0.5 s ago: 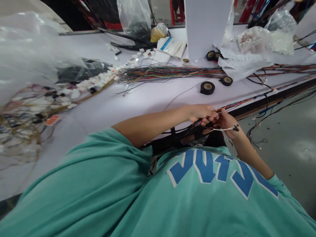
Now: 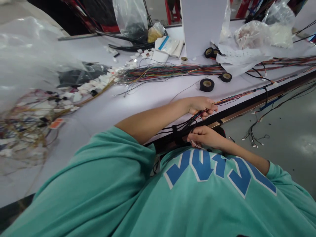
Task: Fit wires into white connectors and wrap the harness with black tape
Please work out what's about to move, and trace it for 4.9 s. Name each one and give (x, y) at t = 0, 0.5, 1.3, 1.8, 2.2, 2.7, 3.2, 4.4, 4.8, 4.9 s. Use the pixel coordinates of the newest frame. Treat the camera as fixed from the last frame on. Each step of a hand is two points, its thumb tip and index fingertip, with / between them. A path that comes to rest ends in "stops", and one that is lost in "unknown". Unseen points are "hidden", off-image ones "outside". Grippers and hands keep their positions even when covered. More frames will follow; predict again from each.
multicolored wire harness with black taped branches: (203, 111) (210, 105) (221, 109) (217, 110) (221, 109) (215, 111) (213, 112) (226, 105) stops
left hand: (218, 111)/(215, 111) (217, 107)/(214, 109) (215, 115)/(212, 118) (222, 107)/(222, 106) (241, 103)/(241, 106) (236, 104)/(237, 108) (230, 106)/(232, 109) (226, 109)/(228, 111) (225, 106)/(225, 111) (224, 107)/(224, 112)
right hand: (184, 137)/(188, 144) (196, 137)/(196, 136) (255, 91)/(255, 93) (233, 95)/(234, 101) (225, 98)/(225, 106) (214, 105)/(216, 111) (207, 108)/(208, 111) (251, 97)/(247, 100) (248, 91)/(246, 92) (244, 94)/(243, 95)

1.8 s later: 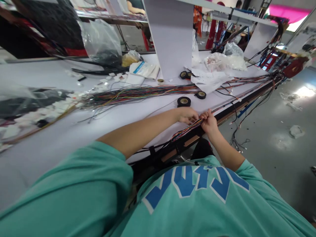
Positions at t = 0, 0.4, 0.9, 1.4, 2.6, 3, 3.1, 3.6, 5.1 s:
multicolored wire harness with black taped branches: (195, 123) (198, 122) (193, 125) (191, 126) (202, 118) (202, 117) (201, 119) (194, 122) (196, 124)
left hand: (199, 120)/(199, 119) (215, 114)/(216, 117) (210, 116)/(211, 119) (206, 118)/(208, 121) (202, 122)/(205, 123) (201, 119)/(202, 124) (200, 120)/(200, 125) (196, 124)/(193, 127) (192, 127)/(193, 129)
right hand: (208, 108)/(209, 113) (201, 111)/(201, 119) (190, 120)/(193, 125) (185, 123)/(186, 126) (222, 108)/(219, 111) (219, 104)/(217, 105) (217, 106)/(215, 107) (210, 108)/(209, 111) (203, 121)/(203, 119)

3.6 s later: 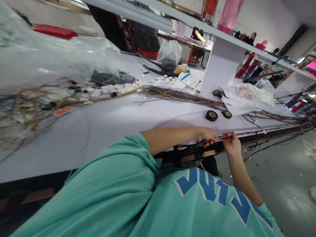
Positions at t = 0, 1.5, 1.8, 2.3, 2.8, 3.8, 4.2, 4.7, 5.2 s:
large black tape roll: (212, 116) (212, 116) (212, 116) (212, 116) (213, 116) (217, 150) (217, 153) (219, 151) (217, 148)
left hand: (217, 141)/(215, 142) (214, 142)/(215, 145) (211, 142)/(213, 142) (210, 142)/(212, 142) (210, 142)/(212, 144) (214, 141)/(216, 141) (213, 143)/(216, 147) (216, 141)/(215, 145) (219, 136)/(220, 138)
right hand: (233, 131)/(232, 133) (223, 141)/(222, 138) (216, 141)/(214, 141) (218, 133)/(213, 128) (211, 119)/(207, 119) (216, 142)/(215, 140) (215, 141)/(214, 135) (220, 138)/(217, 131) (219, 141)/(217, 138)

